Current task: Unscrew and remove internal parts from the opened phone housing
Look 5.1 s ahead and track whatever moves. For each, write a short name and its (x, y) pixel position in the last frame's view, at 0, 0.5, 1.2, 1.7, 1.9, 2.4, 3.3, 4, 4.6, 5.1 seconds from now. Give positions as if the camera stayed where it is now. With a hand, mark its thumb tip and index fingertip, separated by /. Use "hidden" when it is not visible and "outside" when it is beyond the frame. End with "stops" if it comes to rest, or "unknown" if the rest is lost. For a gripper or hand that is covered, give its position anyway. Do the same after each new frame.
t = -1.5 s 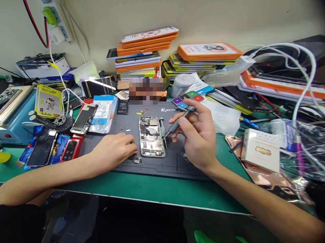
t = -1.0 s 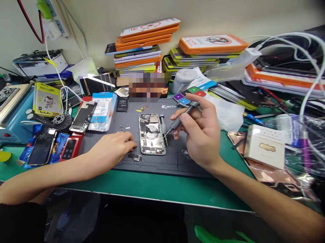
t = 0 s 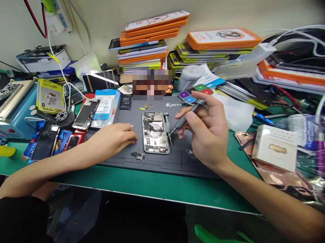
small black phone speaker module: (138, 156) (139, 156) (132, 147) (128, 140) (129, 141) (130, 142) (124, 149) (125, 153) (120, 158) (120, 158)
left hand: (132, 140)/(134, 141) (139, 160)/(135, 154) (127, 144)/(128, 146) (128, 144)/(132, 145) (130, 145)/(134, 145) (125, 144)/(138, 144) (125, 148)/(127, 152) (124, 152)/(131, 157) (115, 155)/(124, 157) (116, 154)/(127, 157)
right hand: (186, 113)/(192, 95) (186, 113)/(192, 95) (185, 114)/(190, 96) (185, 114)/(191, 96) (185, 114)/(190, 96) (185, 115)/(191, 96) (185, 115)/(192, 95) (185, 114)/(191, 95) (183, 116)/(189, 97) (180, 119)/(187, 99)

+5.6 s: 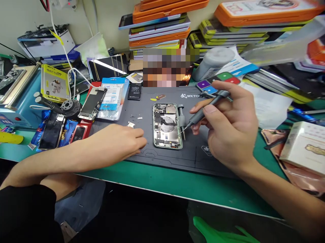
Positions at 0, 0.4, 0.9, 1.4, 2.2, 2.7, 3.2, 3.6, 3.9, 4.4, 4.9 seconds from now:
gray precision screwdriver: (204, 111) (205, 111) (203, 112) (201, 113) (202, 112) (203, 112) (205, 108) (208, 104) (214, 108) (220, 106) (218, 104)
small black phone speaker module: (127, 150) (126, 150) (125, 149) (125, 149) (125, 149) (125, 149) (128, 150) (149, 146) (169, 143) (170, 139) hidden
left hand: (138, 150)/(134, 150) (139, 148)/(137, 152) (126, 133)/(130, 139) (132, 131)/(132, 137) (131, 134)/(133, 139) (131, 128)/(135, 135) (125, 152)/(127, 150) (144, 168)/(148, 165) (175, 155)/(178, 149) (177, 148)/(176, 142) (167, 154)/(173, 146)
right hand: (202, 110)/(212, 85) (203, 108)/(214, 84) (200, 111)/(213, 85) (199, 112)/(211, 88) (200, 110)/(210, 85) (199, 110)/(210, 86) (206, 103)/(217, 79) (210, 99)/(221, 75) (218, 98)/(230, 74) (227, 95)/(238, 70) (222, 96)/(234, 70)

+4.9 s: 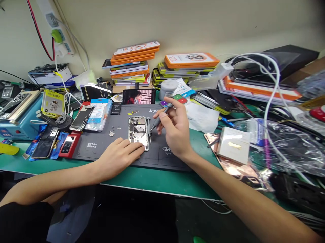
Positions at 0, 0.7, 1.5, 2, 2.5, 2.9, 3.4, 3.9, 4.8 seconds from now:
gray precision screwdriver: (160, 118) (159, 119) (144, 127) (115, 142) (112, 137) (154, 131) (149, 139) stops
left hand: (138, 156)/(143, 150) (145, 162)/(144, 150) (147, 173)/(142, 153) (143, 167)/(141, 158) (143, 169)/(140, 158) (141, 159)/(142, 152) stops
right hand: (160, 113)/(164, 99) (160, 113)/(163, 100) (145, 128)/(143, 121) (119, 142)/(113, 143) (115, 138)/(109, 136) (156, 121)/(156, 113) (148, 133)/(147, 120) stops

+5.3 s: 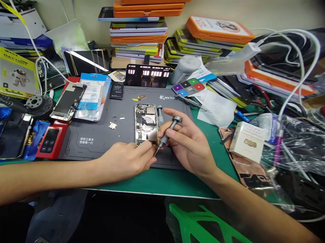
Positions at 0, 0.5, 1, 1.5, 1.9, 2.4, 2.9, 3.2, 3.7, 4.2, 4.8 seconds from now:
gray precision screwdriver: (167, 136) (166, 136) (168, 134) (167, 135) (167, 135) (167, 135) (191, 120) (191, 123) (182, 127) (176, 129) (171, 134)
left hand: (153, 159)/(152, 149) (152, 159)/(152, 150) (153, 160)/(152, 149) (153, 159)/(152, 149) (153, 160)/(152, 149) (153, 160)/(151, 150) (153, 161)/(153, 148) (155, 170)/(154, 147) (154, 167)/(155, 147) stops
right hand: (166, 129)/(164, 111) (167, 129)/(163, 111) (168, 127)/(165, 110) (167, 128)/(164, 110) (167, 128)/(163, 111) (167, 128)/(163, 111) (191, 119)/(208, 91) (182, 126)/(212, 109) (173, 132)/(190, 111) (168, 135)/(182, 114) (170, 138)/(180, 121)

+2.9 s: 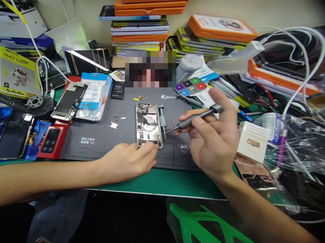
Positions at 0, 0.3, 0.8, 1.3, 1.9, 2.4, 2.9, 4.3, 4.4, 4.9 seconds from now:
gray precision screwdriver: (193, 119) (194, 122) (184, 127) (178, 129) (174, 133) (174, 133) (173, 134) (178, 138) (175, 141) (173, 139)
left hand: (154, 161)/(154, 148) (157, 170)/(156, 147) (155, 168)/(156, 147) (155, 167)/(154, 148) (155, 167)/(155, 147) (155, 169)/(155, 148) (156, 169)/(154, 148) (151, 158)/(152, 148) stops
right hand: (194, 119)/(212, 90) (184, 126)/(216, 108) (175, 132)/(193, 111) (170, 135)/(185, 114) (172, 138)/(183, 121) (179, 133)/(183, 119) (179, 134)/(180, 122) (182, 131)/(183, 116) (180, 134)/(183, 116) (175, 134)/(180, 116)

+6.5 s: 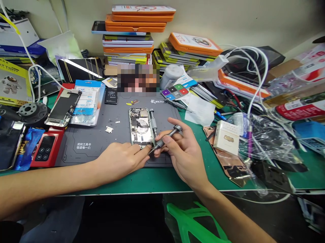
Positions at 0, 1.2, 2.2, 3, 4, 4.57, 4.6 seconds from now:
gray precision screwdriver: (164, 140) (159, 132) (152, 134) (150, 135) (160, 140) (135, 143) (135, 143)
left hand: (147, 158)/(148, 149) (144, 161)/(149, 146) (140, 162)/(148, 147) (139, 160)/(148, 147) (139, 162)/(147, 147) (139, 162)/(141, 154) (139, 162)/(141, 153)
right hand: (165, 136)/(168, 120) (152, 137)/(165, 126) (155, 137)/(160, 124) (156, 134)/(155, 123) (150, 144)/(166, 133) (140, 145)/(132, 142) (140, 145)/(132, 141)

